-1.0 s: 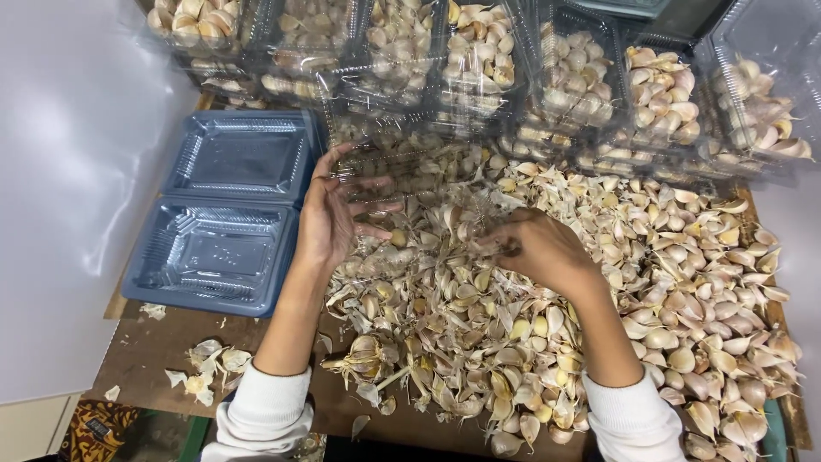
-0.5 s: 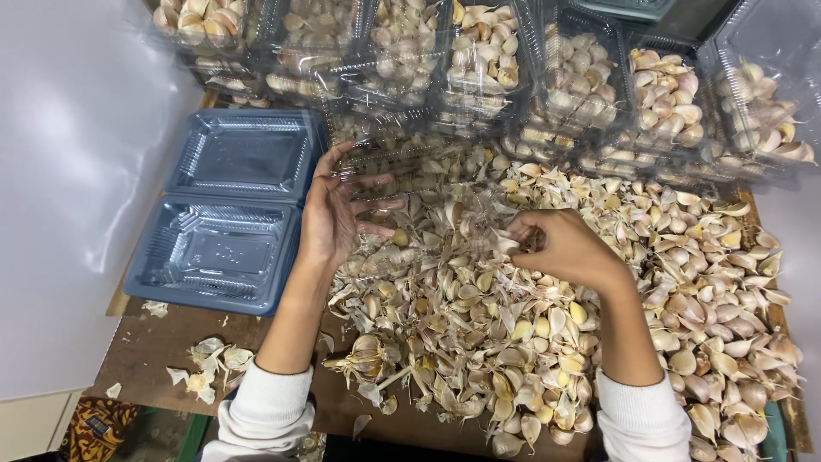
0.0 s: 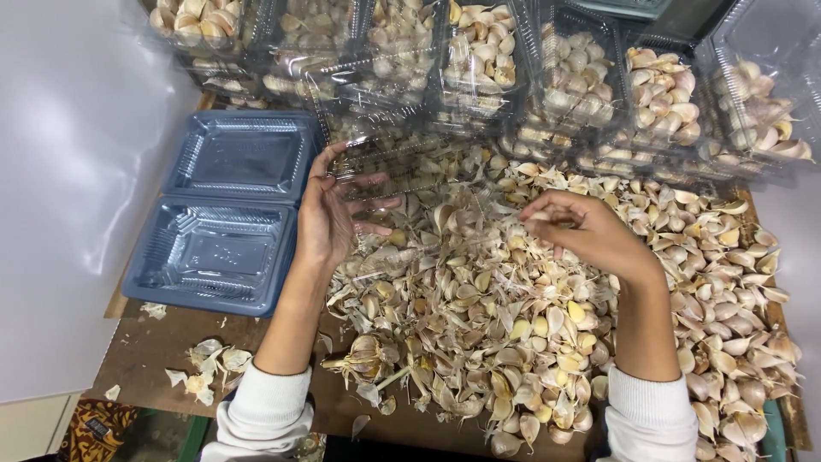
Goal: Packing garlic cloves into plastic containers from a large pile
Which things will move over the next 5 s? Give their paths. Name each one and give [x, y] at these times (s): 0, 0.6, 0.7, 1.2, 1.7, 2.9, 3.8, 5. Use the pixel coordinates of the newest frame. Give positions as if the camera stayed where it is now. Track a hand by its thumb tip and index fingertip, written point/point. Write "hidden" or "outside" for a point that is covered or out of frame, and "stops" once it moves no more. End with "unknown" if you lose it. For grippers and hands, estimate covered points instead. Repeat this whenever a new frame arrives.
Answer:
clear plastic clamshell container: [408, 180] [439, 210] [442, 214] [413, 184] [412, 180] [421, 183] [437, 200] [413, 179]
round white garlic clove: [538, 218] [500, 226] [481, 234] [454, 211] [450, 205] [460, 209] [480, 230] [450, 204]
tan garlic clove: [444, 217] [458, 253] [460, 258] [443, 232] [441, 226] [450, 232] [467, 250] [442, 226]
left hand: [332, 178]/[344, 145] [366, 183]/[389, 162] [370, 186]/[395, 167] [339, 178]/[357, 150] [338, 179]/[352, 147] [348, 181]/[362, 153] [370, 192]/[389, 166] [336, 179]/[351, 147]
right hand: [534, 232]/[525, 218] [496, 239]/[499, 214] [479, 247]/[483, 219] [536, 210]/[534, 199] [530, 251]/[529, 238] [565, 271]/[558, 239] [581, 208]/[563, 195] [533, 256]/[523, 244]

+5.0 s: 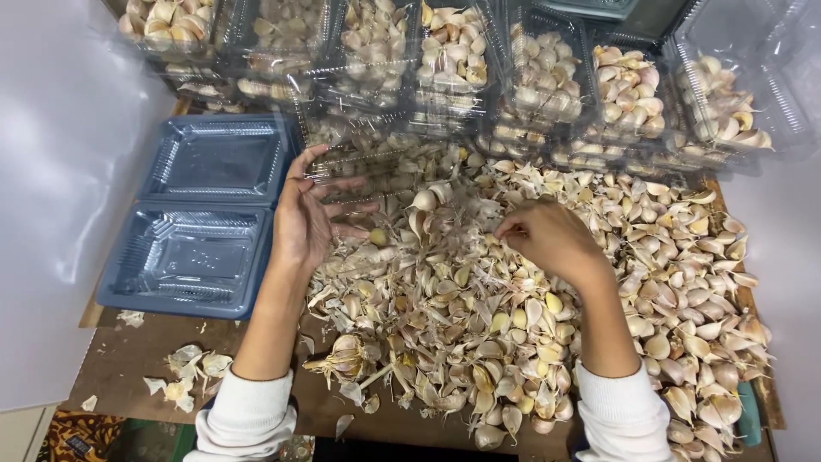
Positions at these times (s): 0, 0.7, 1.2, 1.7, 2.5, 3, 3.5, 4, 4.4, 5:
clear plastic clamshell container: [387, 177] [387, 177] [387, 176] [385, 175] [412, 199] [379, 173] [381, 174] [381, 173] [378, 170] [373, 163]
round white garlic clove: [425, 200] [425, 199] [426, 199] [424, 198] [451, 227] [420, 195] [421, 197] [420, 195] [418, 192] [414, 184]
tan garlic clove: [418, 222] [418, 221] [418, 220] [418, 220] [443, 247] [414, 218] [415, 219] [414, 218] [413, 215] [411, 207]
small pale garlic clove: [440, 191] [441, 190] [441, 189] [441, 189] [437, 188] [435, 187] [436, 189] [435, 187] [432, 183] [429, 174]
long white garlic clove: hidden hidden hidden [478, 240] [474, 231] [440, 215] [442, 217] [442, 215] [440, 211] [436, 202]
slender cream garlic clove: hidden hidden hidden hidden hidden hidden hidden hidden [482, 229] [495, 213]
left hand: [310, 179]/[325, 147] [310, 180]/[325, 149] [311, 180]/[325, 148] [311, 180]/[324, 149] [344, 190]/[363, 163] [304, 179]/[317, 147] [307, 179]/[320, 148] [308, 179]/[321, 148] [304, 179]/[316, 147] [296, 178]/[307, 145]
right hand: [506, 248]/[497, 237] [475, 251]/[479, 232] [490, 256]/[478, 231] [488, 260]/[481, 234] [475, 249]/[485, 227] [496, 239]/[496, 230] [466, 258]/[468, 235] [474, 257]/[478, 239] [477, 250]/[491, 237] [491, 240]/[486, 210]

